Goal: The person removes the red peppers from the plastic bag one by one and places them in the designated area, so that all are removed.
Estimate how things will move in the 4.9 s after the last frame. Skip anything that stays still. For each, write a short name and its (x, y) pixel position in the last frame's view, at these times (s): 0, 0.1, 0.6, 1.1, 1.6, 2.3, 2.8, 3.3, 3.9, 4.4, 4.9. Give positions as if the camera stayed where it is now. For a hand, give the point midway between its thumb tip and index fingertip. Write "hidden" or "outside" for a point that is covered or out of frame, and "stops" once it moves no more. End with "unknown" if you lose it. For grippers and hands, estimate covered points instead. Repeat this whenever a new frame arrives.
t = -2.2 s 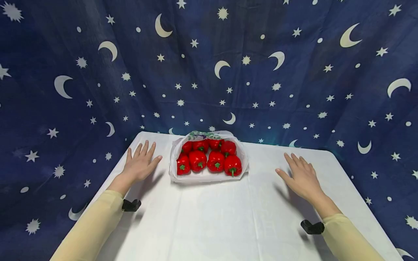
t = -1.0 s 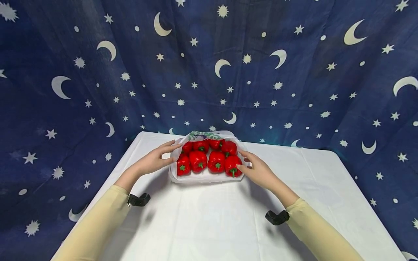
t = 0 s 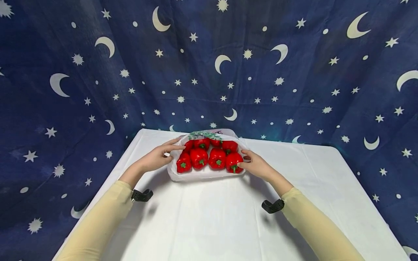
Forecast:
red bell pepper: (234, 163) (235, 163) (234, 163) (234, 163) (234, 163) (236, 163) (241, 164) (261, 160) (277, 155) stops
right hand: (241, 158) (241, 157) (237, 158) (237, 158) (237, 158) (239, 158) (245, 158) (267, 154) (282, 150) stops

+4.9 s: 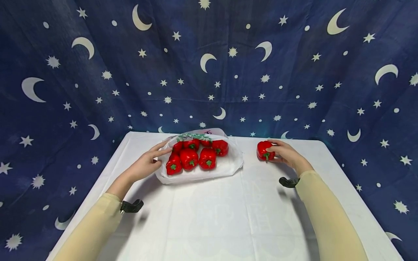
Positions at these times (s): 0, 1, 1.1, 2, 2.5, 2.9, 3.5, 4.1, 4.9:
right hand: (269, 145) (272, 142) (275, 140) (266, 141) (239, 155) (225, 156) (221, 154) (217, 154) (214, 157)

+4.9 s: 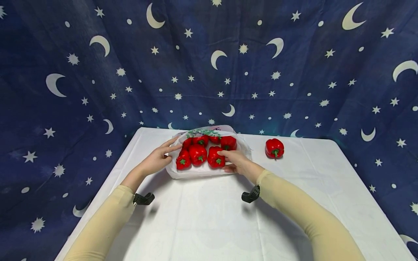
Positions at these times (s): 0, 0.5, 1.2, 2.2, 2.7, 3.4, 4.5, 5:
red bell pepper: (216, 157) (216, 158) (216, 156) (237, 156) (261, 151) (295, 143) (299, 147) (297, 148)
right hand: (223, 154) (221, 152) (220, 152) (244, 151) (270, 146) (303, 140) (307, 143) (305, 144)

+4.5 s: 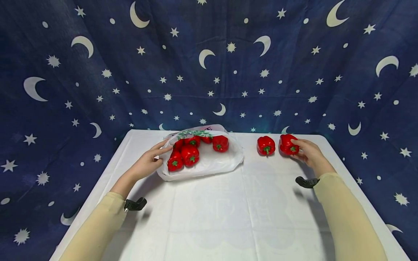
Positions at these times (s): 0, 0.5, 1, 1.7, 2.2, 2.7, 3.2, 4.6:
right hand: (297, 140) (295, 140) (298, 140) (302, 140) (308, 134) (289, 129) (245, 139) (195, 149)

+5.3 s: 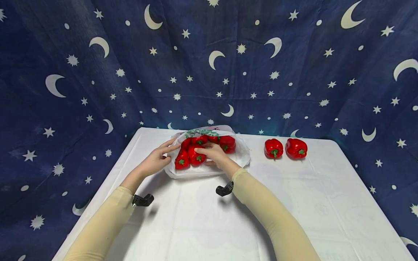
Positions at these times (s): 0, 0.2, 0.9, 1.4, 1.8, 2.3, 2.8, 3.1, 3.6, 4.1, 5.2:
red bell pepper: (197, 156) (197, 156) (197, 155) (201, 155) (211, 159) (231, 162) (267, 154) (287, 147) (312, 140) (325, 145) (320, 151)
right hand: (200, 148) (199, 148) (198, 149) (203, 150) (213, 154) (234, 157) (273, 149) (293, 142) (317, 135) (332, 139) (329, 145)

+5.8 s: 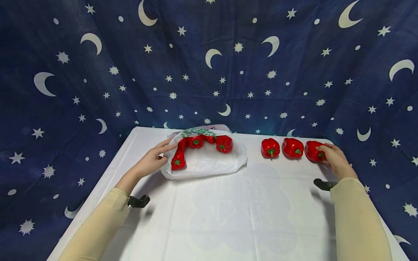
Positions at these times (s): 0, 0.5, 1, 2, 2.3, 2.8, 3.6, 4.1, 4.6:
right hand: (327, 146) (334, 145) (320, 128) (241, 138) (223, 150) (204, 162) (184, 161) (185, 150) (183, 149)

